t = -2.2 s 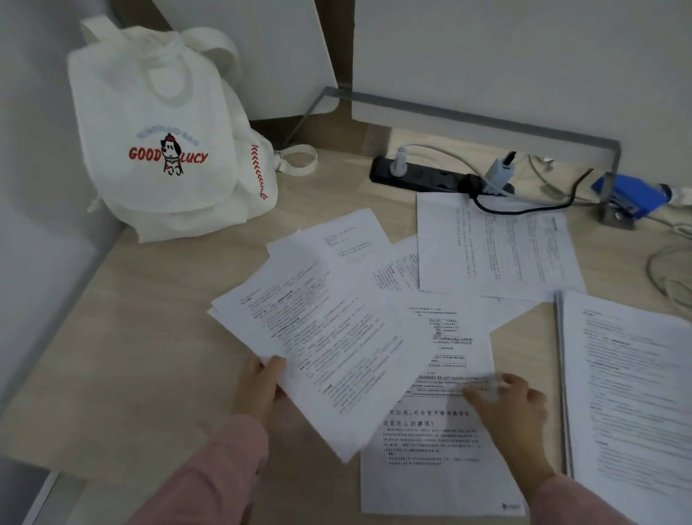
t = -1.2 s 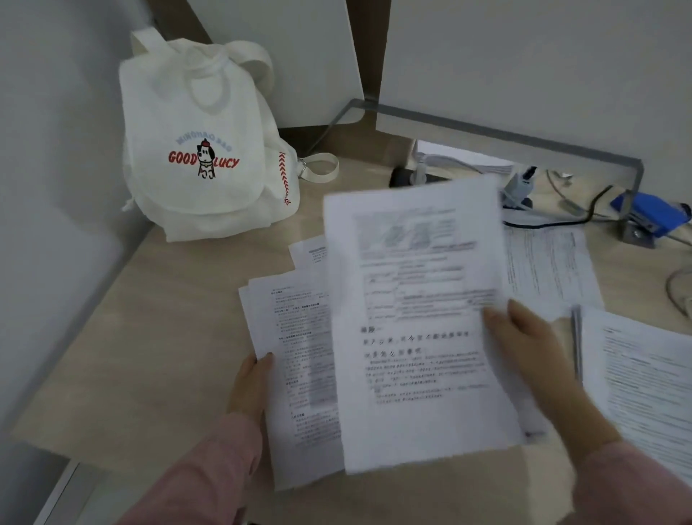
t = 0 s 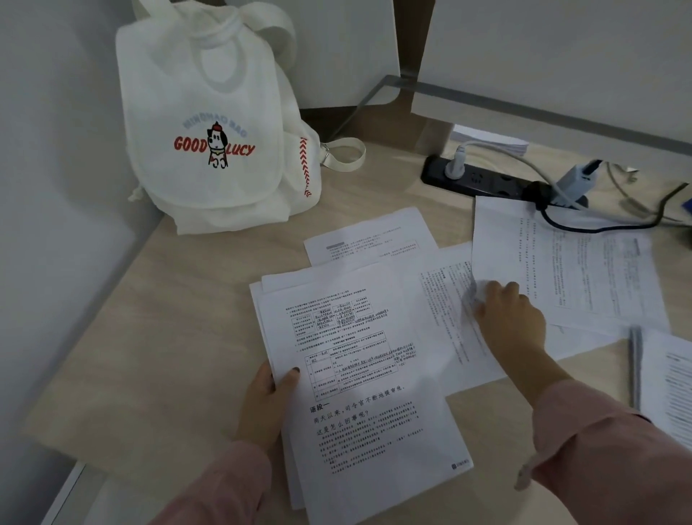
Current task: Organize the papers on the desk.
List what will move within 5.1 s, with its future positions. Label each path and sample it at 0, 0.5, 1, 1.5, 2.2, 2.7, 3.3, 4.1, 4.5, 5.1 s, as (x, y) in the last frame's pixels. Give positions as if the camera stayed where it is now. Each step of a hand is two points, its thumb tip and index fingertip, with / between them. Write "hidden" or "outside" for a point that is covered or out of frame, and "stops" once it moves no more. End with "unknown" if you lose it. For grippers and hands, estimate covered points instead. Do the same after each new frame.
thin bunch of printed papers: (341, 384) (343, 381) (339, 396) (352, 399) (356, 394) (298, 390) (295, 396) (352, 396) (392, 391) (485, 281)
sheet with boxed paragraphs: (564, 268) (529, 288) (396, 390) (360, 408) (358, 401) (293, 392) (284, 398) (352, 409) hidden hidden
densely printed sheet: (487, 316) (487, 316) (487, 316) (487, 316) (504, 307) (504, 271) (397, 325) (506, 303) (406, 386) (506, 290)
partly printed worksheet: (373, 240) (373, 240) (373, 240) (373, 240) (373, 240) (373, 240) (394, 319) (490, 300) hidden hidden
left hand: (296, 371)/(297, 355) (297, 370)/(299, 354) (289, 353)/(296, 352) (302, 372)/(301, 356) (300, 372)/(303, 356) (241, 372)/(240, 357) (234, 385)/(238, 372) (290, 373)/(294, 359) (346, 371)/(335, 352) (376, 325)/(377, 289)
right hand: (488, 303)/(497, 291) (491, 332)/(487, 325) (494, 418)/(493, 438) (459, 420)/(424, 411) (491, 344)/(490, 346) (521, 298)/(512, 300) (442, 337)/(480, 325) (583, 336)/(562, 338) (477, 407)/(462, 393) (562, 329)/(560, 297)

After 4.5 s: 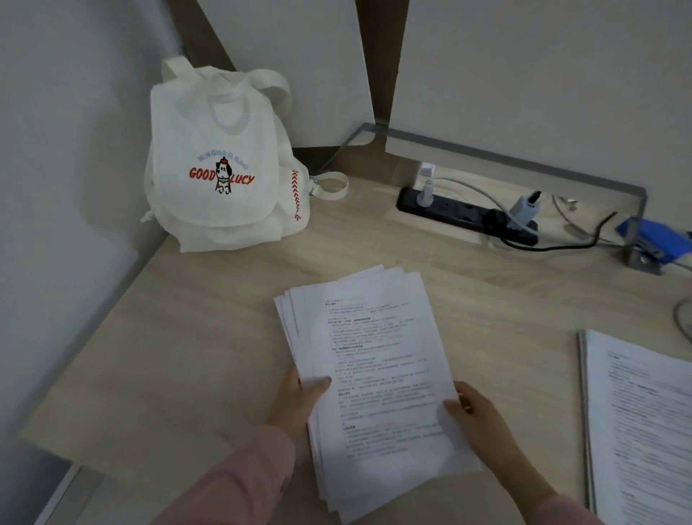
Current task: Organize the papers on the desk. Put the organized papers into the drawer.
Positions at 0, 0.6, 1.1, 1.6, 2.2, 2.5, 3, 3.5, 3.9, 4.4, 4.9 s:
thin bunch of printed papers: (373, 390) (438, 277) (442, 318) (542, 357) hidden hidden hidden hidden hidden hidden hidden
densely printed sheet: (384, 379) (449, 277) (452, 323) (580, 358) hidden hidden hidden hidden hidden hidden hidden
thick stack of printed papers: (640, 433) (640, 433) (640, 433) (640, 433) (669, 470) (652, 466) (510, 416) (419, 387) (472, 322) (481, 333) (494, 314)
left hand: (331, 370)/(321, 356) (354, 313)/(354, 284) (371, 321)/(373, 301) (479, 344)/(488, 335) (635, 433)/(614, 411) (616, 427)/(593, 397) (465, 392)/(464, 368) (369, 362)/(368, 343) (410, 320)/(403, 314) (406, 326)/(413, 304) (594, 326)/(564, 273)
right hand: (448, 403)/(435, 391) (500, 315)/(496, 289) (508, 334)/(501, 315) (607, 375)/(597, 366) outside outside (576, 413)/(560, 402) (476, 379)/(464, 355) (533, 343)/(521, 323) (521, 356)/(511, 344) (524, 355)/(509, 342)

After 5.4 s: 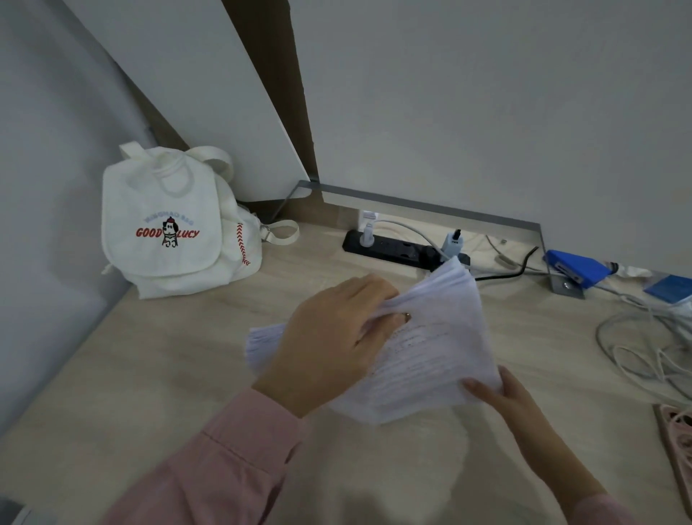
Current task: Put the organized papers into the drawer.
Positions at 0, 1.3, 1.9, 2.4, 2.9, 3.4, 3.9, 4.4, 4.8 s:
thick stack of printed papers: (384, 352) (406, 387) (408, 397) (404, 428) (405, 408) (429, 362) (441, 382) (392, 394) (260, 466)
left hand: (403, 311)/(392, 317) (320, 390)/(326, 370) (322, 408)/(320, 387) (315, 387)/(325, 381) (320, 377)/(339, 376) (369, 362)/(371, 336) (374, 398)/(369, 374) (326, 387)/(330, 369) (200, 453)/(202, 436)
right hand: (458, 378)/(465, 366) (484, 391)/(473, 376) (493, 405)/(478, 387) (483, 402)/(469, 392) (471, 441)/(463, 411) (492, 394)/(478, 364) (489, 398)/(487, 399) (443, 397)/(428, 368) (313, 420)/(305, 398)

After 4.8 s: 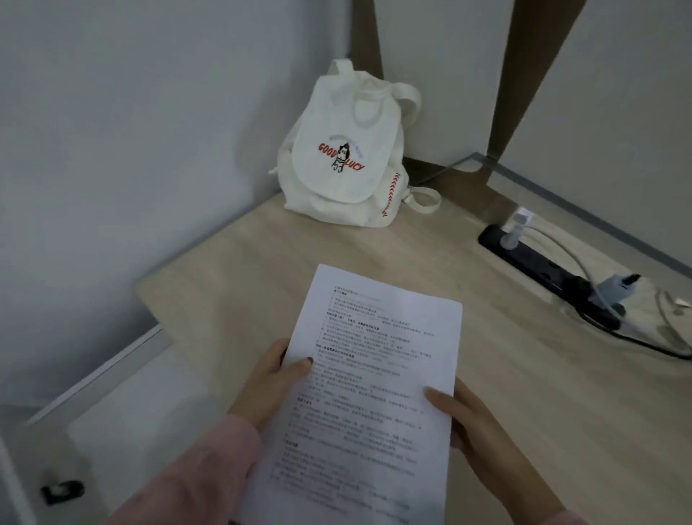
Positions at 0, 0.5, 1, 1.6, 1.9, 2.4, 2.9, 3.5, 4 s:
thick stack of printed papers: (362, 401) (126, 439) (101, 456) (156, 401) (151, 402) (150, 402) (154, 398) (154, 398) hidden
white desk drawer: (124, 433) (124, 433) (124, 433) (124, 433) (124, 433) (124, 433) (124, 433) (124, 423) (183, 378)
left hand: (308, 360)/(311, 347) (79, 397)/(83, 387) (57, 413)/(68, 400) (115, 430)/(95, 423) (112, 438)/(103, 429) (106, 431)/(91, 425) (95, 426)/(64, 410) (77, 403)/(37, 416) (165, 327)/(170, 329)
right hand: (423, 387)/(416, 364) (189, 410)/(195, 390) (153, 447)/(160, 435) (185, 418)/(193, 415) (200, 414)/(193, 411) (198, 413)/(194, 407) (165, 418)/(154, 408) (192, 353)/(223, 318) (202, 350)/(229, 318)

